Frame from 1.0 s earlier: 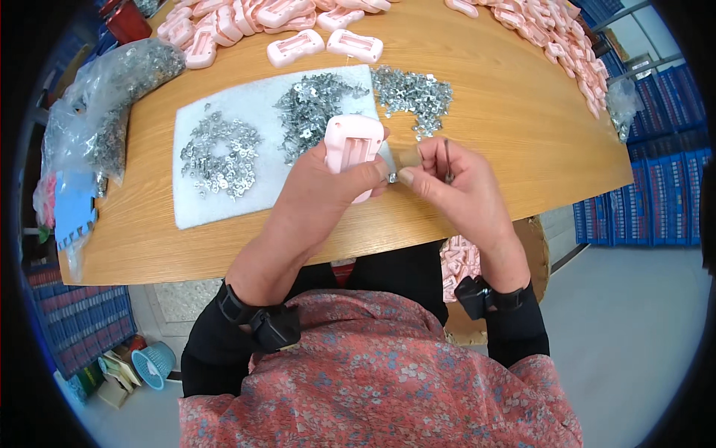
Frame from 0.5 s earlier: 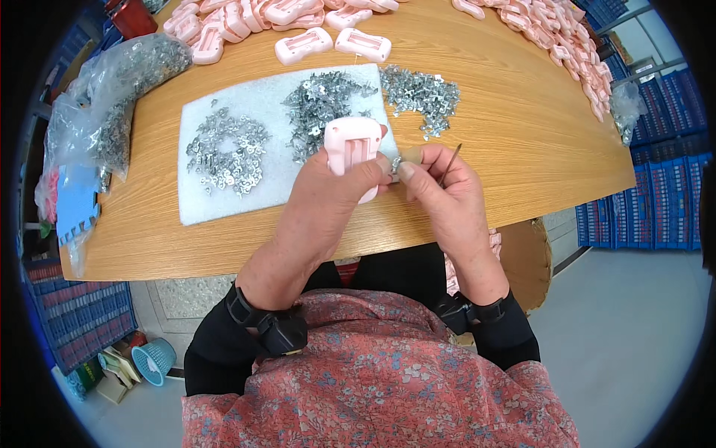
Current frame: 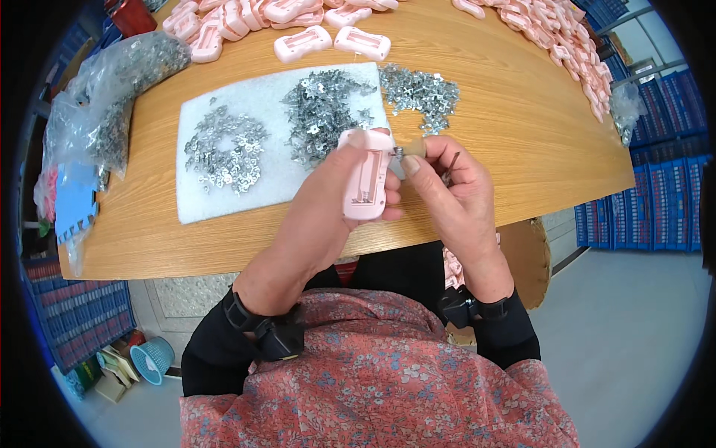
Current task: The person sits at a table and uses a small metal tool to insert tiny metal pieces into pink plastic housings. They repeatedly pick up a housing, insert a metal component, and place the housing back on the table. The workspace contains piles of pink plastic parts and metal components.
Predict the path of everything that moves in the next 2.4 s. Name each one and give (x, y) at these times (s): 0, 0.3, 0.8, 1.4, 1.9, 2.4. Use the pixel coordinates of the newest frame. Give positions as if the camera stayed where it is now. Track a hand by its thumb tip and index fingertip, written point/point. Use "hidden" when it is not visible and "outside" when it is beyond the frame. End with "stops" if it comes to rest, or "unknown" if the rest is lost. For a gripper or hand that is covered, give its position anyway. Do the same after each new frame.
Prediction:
pink plastic housing: (367, 175) (369, 183) (378, 186) (387, 204) (349, 195) (347, 197)
tiny metal spring contact: (398, 152) (378, 158) hidden hidden hidden hidden
thin metal tool: (450, 169) (414, 172) (439, 171) (439, 166) (438, 161) (455, 173)
left hand: (354, 137)/(388, 143) (343, 141)/(391, 152) (354, 142)/(397, 149) (377, 183)/(386, 160) (351, 162)/(393, 167) (350, 161)/(396, 161)
right hand: (408, 165)/(407, 160) (394, 172)/(399, 157) (408, 160)/(412, 145) (408, 172)/(402, 162) (386, 175)/(388, 167) (405, 180)/(402, 151)

